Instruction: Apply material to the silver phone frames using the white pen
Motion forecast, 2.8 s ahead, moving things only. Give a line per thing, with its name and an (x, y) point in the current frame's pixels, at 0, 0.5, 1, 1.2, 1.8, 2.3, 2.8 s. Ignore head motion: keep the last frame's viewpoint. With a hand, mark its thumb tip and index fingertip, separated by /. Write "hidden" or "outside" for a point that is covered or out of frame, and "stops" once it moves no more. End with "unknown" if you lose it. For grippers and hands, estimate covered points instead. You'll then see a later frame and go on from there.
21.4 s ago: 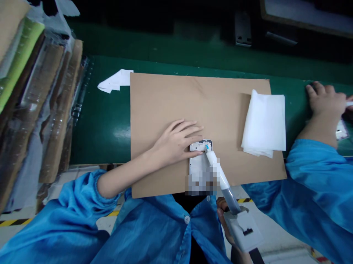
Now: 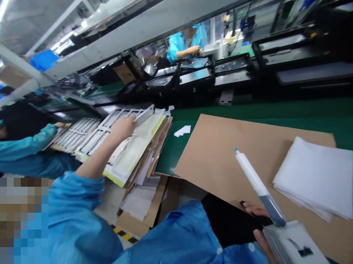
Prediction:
white dispenser pen with grey grip: hidden (315, 234) (275, 244) (274, 241) (280, 243) (275, 238) (272, 232)
silver phone frame: (143, 116) (229, 168) (232, 185) (236, 187) stops
left hand: (146, 119)/(137, 122) (232, 143)/(230, 148) (237, 176)/(235, 157) stops

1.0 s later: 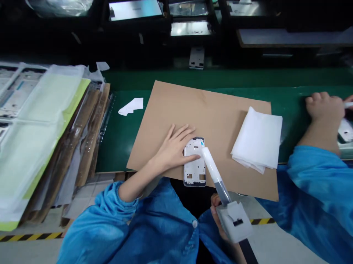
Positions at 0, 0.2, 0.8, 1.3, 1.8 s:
right hand: (311, 99)/(308, 104) (311, 99)/(309, 104) (311, 100)/(308, 105) (311, 101)/(309, 108) (263, 81)/(265, 87)

